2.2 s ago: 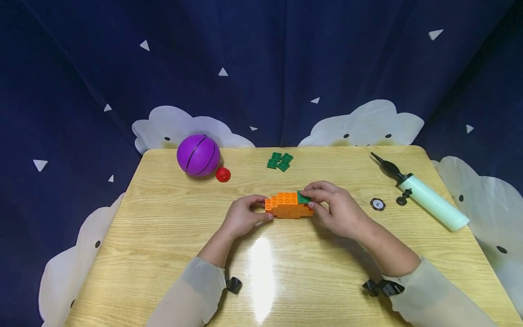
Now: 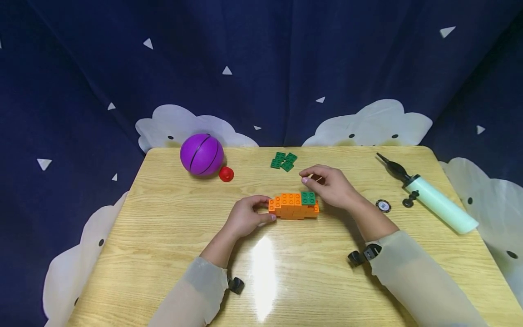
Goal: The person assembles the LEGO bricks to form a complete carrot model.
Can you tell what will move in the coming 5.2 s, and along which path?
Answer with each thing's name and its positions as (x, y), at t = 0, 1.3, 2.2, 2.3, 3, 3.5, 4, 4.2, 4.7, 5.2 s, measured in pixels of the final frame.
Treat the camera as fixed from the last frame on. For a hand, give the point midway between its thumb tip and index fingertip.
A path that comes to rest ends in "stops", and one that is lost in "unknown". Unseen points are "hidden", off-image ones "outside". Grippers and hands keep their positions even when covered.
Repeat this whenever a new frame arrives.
green square LEGO plate: (287, 166) (287, 166) (290, 173) (290, 173) (298, 174) (301, 174) (300, 177) (299, 179) (296, 189) (295, 196)
right hand: (303, 177) (293, 170) (292, 176) (293, 177) (300, 177) (301, 175) (302, 177) (301, 180) (298, 190) (297, 196)

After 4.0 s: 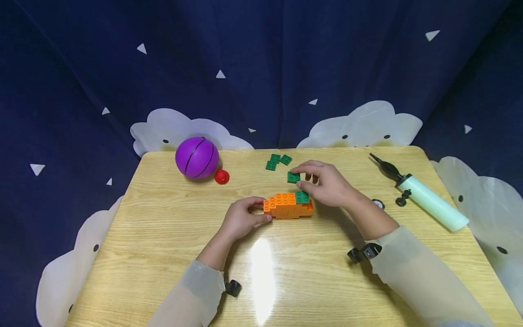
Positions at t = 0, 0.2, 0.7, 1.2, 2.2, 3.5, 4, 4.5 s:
green square LEGO plate: (293, 177) (293, 180) (290, 189) (289, 196) stops
right hand: (296, 178) (296, 181) (293, 191) (291, 197) (290, 198) (305, 206) (310, 207) (310, 206)

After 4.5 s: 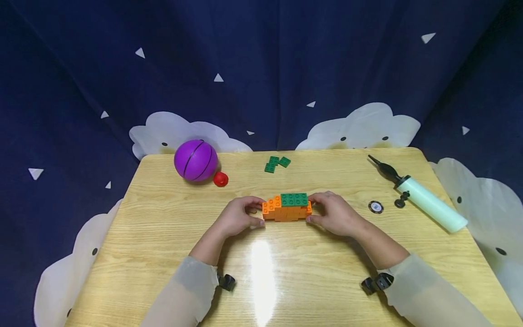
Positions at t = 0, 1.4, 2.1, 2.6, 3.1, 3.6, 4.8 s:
green square LEGO plate: (270, 168) (270, 168) (270, 168) (270, 168) (268, 170) (264, 171) (264, 184)
left hand: (267, 213) (268, 179) (269, 170) (271, 167) (269, 171) (265, 172) (266, 185)

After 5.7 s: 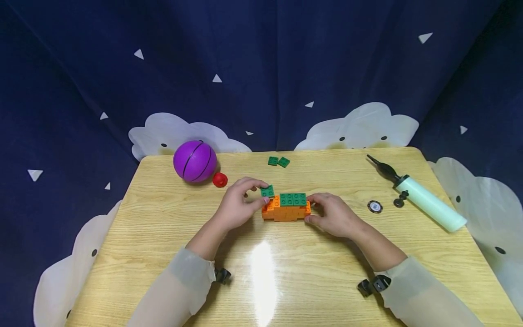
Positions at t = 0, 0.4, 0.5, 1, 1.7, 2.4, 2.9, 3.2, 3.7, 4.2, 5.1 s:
green square LEGO plate: (267, 192) (271, 197) stops
left hand: (271, 193) (274, 199) (275, 199) (277, 200) (278, 200) (279, 198) (277, 190) (275, 182) (270, 172) (271, 167) (272, 163)

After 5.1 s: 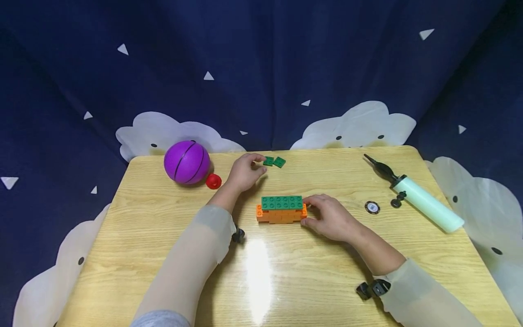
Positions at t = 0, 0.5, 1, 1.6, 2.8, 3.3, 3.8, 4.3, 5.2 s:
green square LEGO plate: (269, 161) (269, 161) (269, 161) (265, 168) (255, 174) (254, 178) (254, 186) (258, 199) (260, 204)
left hand: (268, 164) (268, 164) (269, 164) (265, 170) (259, 174) (258, 178) (258, 186) (262, 198) (266, 202)

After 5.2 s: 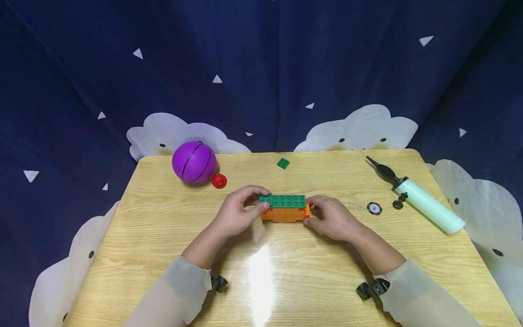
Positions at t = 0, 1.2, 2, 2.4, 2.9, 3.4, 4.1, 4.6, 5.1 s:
left hand: (271, 200) (268, 201) (266, 211) stops
right hand: (306, 211) (306, 211) (304, 209) (306, 209) (306, 199) (301, 188) (290, 176) (287, 168) (288, 172)

